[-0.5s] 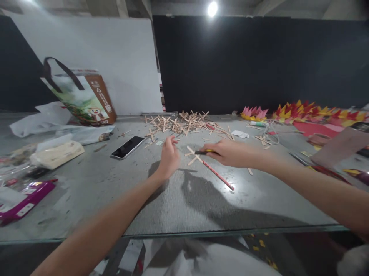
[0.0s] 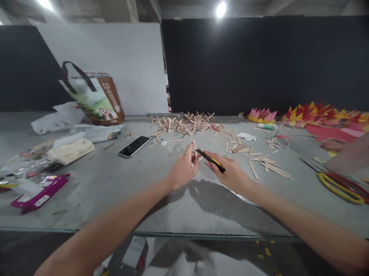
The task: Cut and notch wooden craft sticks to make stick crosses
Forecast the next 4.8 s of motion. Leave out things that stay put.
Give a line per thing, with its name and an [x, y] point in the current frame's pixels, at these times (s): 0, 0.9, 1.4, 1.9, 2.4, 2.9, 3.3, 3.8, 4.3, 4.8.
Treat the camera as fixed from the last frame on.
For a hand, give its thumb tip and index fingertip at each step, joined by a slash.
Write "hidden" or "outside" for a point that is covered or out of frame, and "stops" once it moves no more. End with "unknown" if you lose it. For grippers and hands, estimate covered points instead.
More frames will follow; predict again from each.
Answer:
black and yellow utility knife: [211, 160] [211, 165] [210, 168] [210, 169] [210, 169] [211, 169] [210, 167] [209, 167] [209, 170] [220, 156]
wooden craft stick: [195, 148] [196, 154] [197, 153] [198, 153] [197, 154] [197, 153] [197, 152] [195, 156] [172, 139] [194, 149]
left hand: [198, 159]/[198, 144] [196, 160]/[201, 151] [196, 162]/[201, 152] [196, 165]/[201, 153] [196, 165]/[202, 154] [199, 163]/[202, 154] [199, 162]/[202, 153] [198, 159]/[202, 144] [181, 145]/[179, 133] [201, 152]/[193, 135]
right hand: [211, 164]/[203, 153] [209, 168]/[203, 159] [210, 172]/[203, 162] [211, 173]/[203, 162] [210, 173]/[202, 163] [210, 173]/[203, 162] [210, 171]/[203, 161] [211, 173]/[201, 157] [211, 174]/[201, 158] [219, 161]/[213, 146]

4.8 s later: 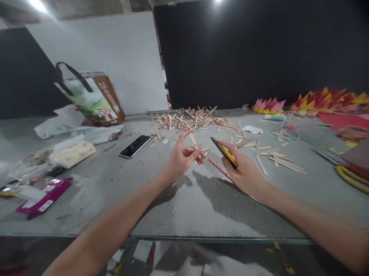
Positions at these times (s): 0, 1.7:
wooden craft stick: [195, 146] [211, 172]
left hand: [203, 149]/[194, 131] [213, 186]/[213, 175]

